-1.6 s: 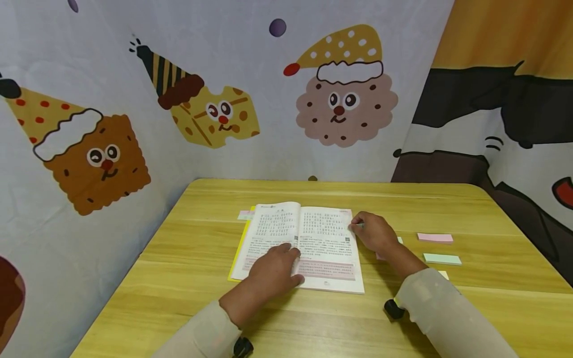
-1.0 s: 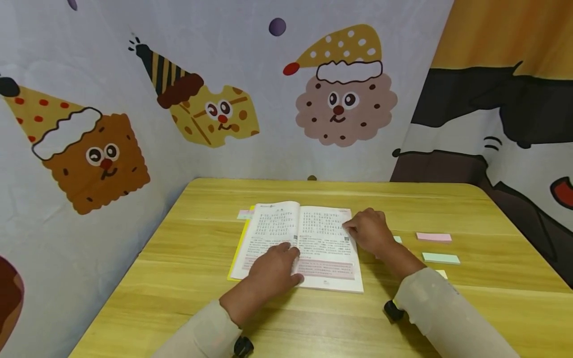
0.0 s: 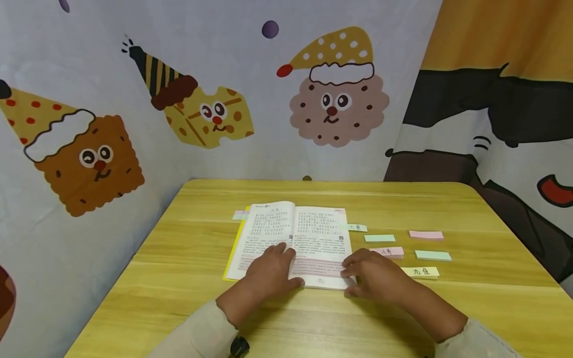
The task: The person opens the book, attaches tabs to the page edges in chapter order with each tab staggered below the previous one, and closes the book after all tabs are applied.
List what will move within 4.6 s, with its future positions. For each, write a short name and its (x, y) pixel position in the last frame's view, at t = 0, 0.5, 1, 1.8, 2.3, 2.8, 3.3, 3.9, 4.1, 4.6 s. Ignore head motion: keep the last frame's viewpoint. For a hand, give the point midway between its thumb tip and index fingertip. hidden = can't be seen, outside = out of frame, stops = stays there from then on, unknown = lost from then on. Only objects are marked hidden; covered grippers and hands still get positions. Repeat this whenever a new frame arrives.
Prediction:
left hand: (299, 270) (300, 275) (301, 273) (289, 242) (281, 235) (288, 260) (297, 265) (300, 272) stops
right hand: (347, 288) (348, 284) (340, 261) (335, 268) (336, 278) (336, 279) (336, 279) (337, 282) (338, 283) (333, 267)

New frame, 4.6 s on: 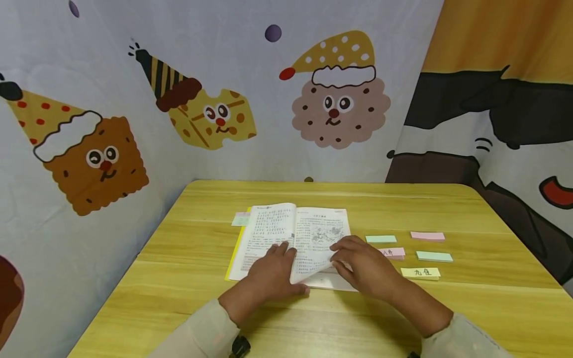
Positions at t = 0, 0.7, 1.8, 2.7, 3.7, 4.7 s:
left hand: (303, 271) (300, 257) (282, 237) (291, 264) (302, 272) (293, 238)
right hand: (335, 267) (331, 256) (335, 280) (335, 281) (335, 266) (337, 280)

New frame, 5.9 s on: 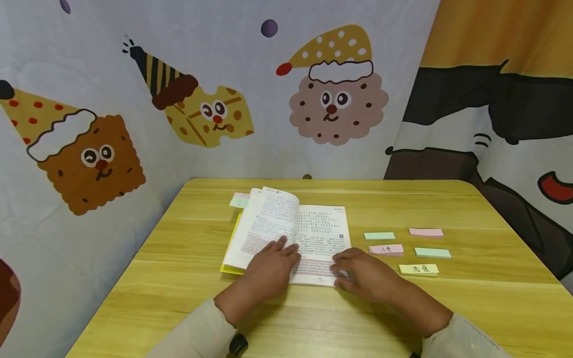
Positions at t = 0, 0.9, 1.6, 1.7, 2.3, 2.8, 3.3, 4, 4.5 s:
left hand: (294, 263) (301, 271) (301, 264) (301, 257) (287, 230) (296, 247) (291, 263) (299, 271) unknown
right hand: (336, 278) (340, 277) (336, 251) (338, 250) (339, 280) (339, 280) (339, 281) (342, 280) (370, 252)

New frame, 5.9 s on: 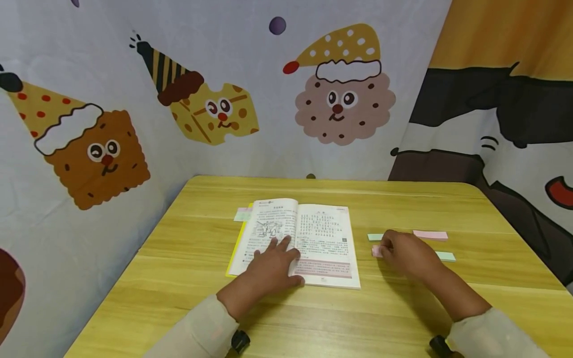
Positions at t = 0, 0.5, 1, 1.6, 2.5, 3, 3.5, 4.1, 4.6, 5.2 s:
pink labeled sticky tab: (380, 250) (364, 237) (355, 232) (350, 233) (349, 233) (297, 230) (239, 227) stops
right hand: (382, 251) (365, 237) (355, 233) (349, 233) (347, 233) (346, 245) (349, 289) (351, 276) (330, 255) (336, 269)

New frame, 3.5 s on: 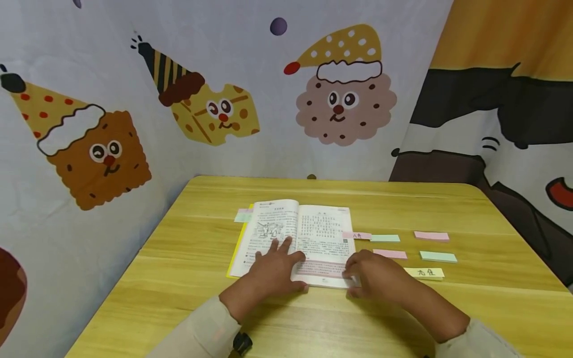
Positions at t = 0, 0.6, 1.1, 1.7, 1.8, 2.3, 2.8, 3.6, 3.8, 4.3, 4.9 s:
left hand: (307, 274) (309, 275) (306, 263) (291, 238) (289, 237) (283, 235) (293, 254) (296, 258) (301, 261) (305, 268) (301, 260)
right hand: (350, 289) (352, 277) (331, 255) (337, 270) (338, 273) (338, 278) (338, 278) (339, 280) (339, 280) (342, 273) (336, 248)

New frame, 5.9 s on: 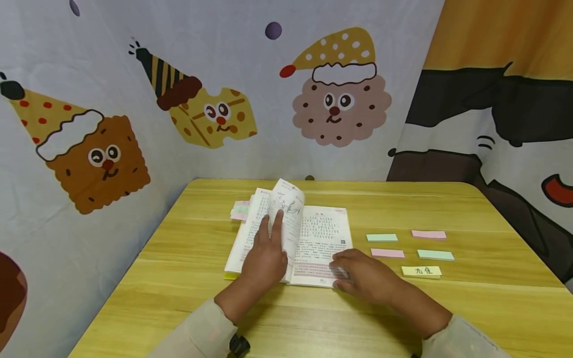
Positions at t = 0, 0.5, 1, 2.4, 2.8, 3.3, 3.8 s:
left hand: (283, 233) (285, 235) (291, 257) (297, 262) stops

